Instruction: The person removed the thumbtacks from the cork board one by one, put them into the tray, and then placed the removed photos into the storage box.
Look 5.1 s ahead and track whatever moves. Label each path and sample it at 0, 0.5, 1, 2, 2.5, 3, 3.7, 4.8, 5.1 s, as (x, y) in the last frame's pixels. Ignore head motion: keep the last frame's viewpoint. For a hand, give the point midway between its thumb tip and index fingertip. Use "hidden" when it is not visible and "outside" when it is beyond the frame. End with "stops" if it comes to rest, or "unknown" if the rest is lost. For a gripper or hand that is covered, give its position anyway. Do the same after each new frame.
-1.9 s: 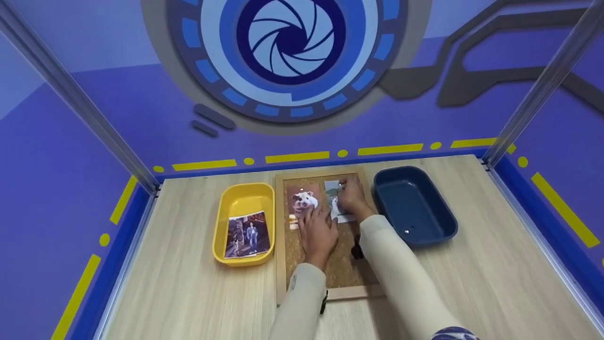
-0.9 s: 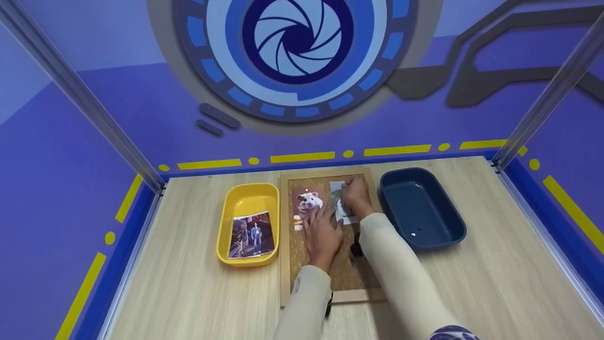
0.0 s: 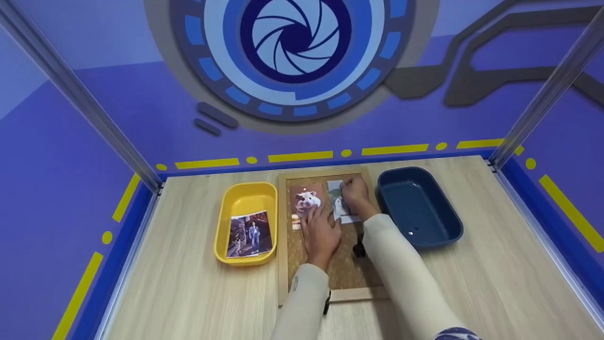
small silver thumbtack: hidden hidden hidden (353, 193) (378, 193) (398, 199) hidden hidden hidden
right hand: (346, 189) (346, 189) (345, 190) (359, 199) (384, 197) (404, 205) (422, 229) stops

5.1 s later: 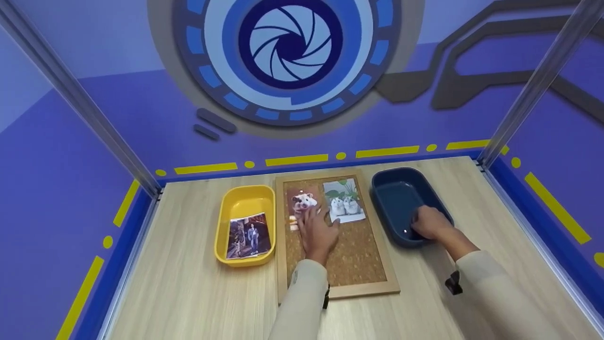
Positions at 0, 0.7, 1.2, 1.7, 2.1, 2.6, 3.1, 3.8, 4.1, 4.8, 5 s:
left hand: (338, 216) (338, 216) (337, 216) (336, 217) (336, 217) (337, 218) (337, 218) (337, 218) (337, 219) (332, 222) (313, 223)
right hand: (418, 228) (385, 208) (357, 207) (353, 204) (353, 206) (355, 207) (354, 207) (358, 204) (359, 206) stops

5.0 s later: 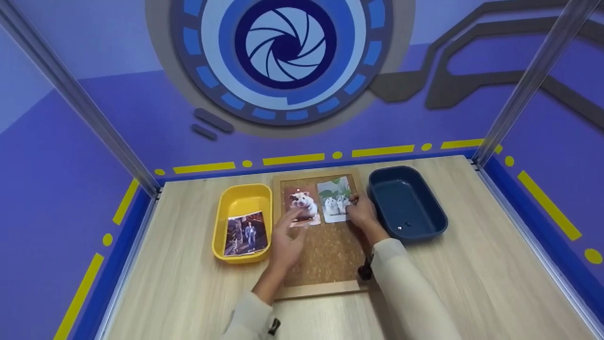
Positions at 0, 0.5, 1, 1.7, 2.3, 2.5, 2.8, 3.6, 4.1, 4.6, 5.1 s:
photo of white hamsters with green leaves: (335, 199) (336, 201) (336, 200) (336, 202) (336, 201) (337, 200) (338, 200) (336, 198) (317, 199) (295, 205) (270, 212)
left hand: (308, 220) (227, 241) (224, 245) unknown
right hand: (353, 207) (352, 206) (352, 206) (353, 207) (354, 207) (354, 206) (355, 206) (352, 204) (336, 205) (314, 209) (286, 218)

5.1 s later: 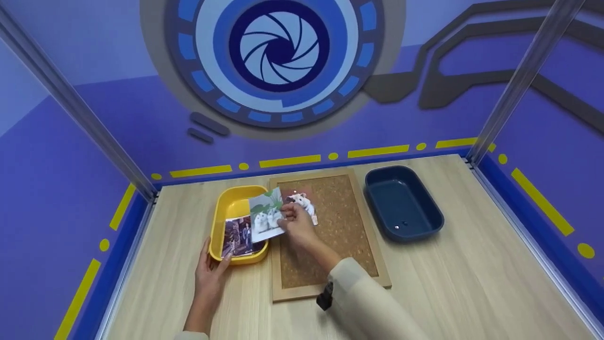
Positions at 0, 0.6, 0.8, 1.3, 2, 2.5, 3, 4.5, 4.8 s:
photo of white hamsters with green leaves: (267, 214) (246, 228) (244, 230) (238, 234) stops
left hand: (222, 248) (221, 248) (221, 249) (222, 249) (221, 248) (221, 248) (222, 247) (306, 218) (303, 214)
right hand: (283, 219) (259, 229) (255, 232) (247, 244) (260, 230) (298, 224) (323, 224) (326, 214) (325, 213)

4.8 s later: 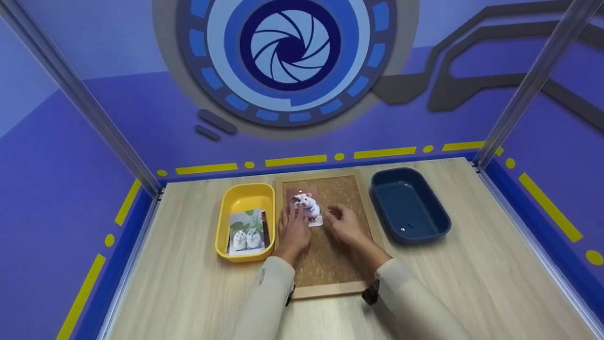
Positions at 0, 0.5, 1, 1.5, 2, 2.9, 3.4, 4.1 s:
right hand: (331, 214) (325, 210) (315, 204) (310, 204) (308, 197) stops

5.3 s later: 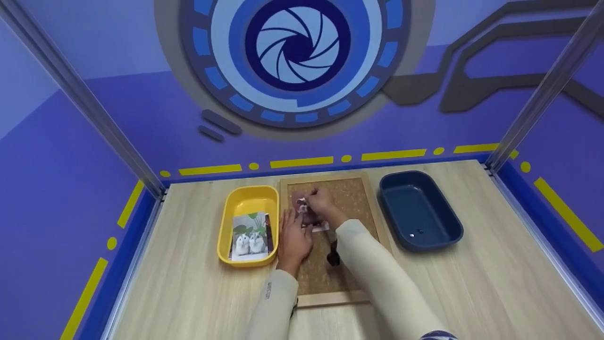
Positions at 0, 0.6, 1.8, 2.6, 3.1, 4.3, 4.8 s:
small silver thumbtack: hidden (316, 192) (331, 197) (359, 196) (391, 196) hidden hidden
right hand: (311, 201) (314, 200) (335, 201) (364, 201) (397, 200) (426, 231) (418, 225)

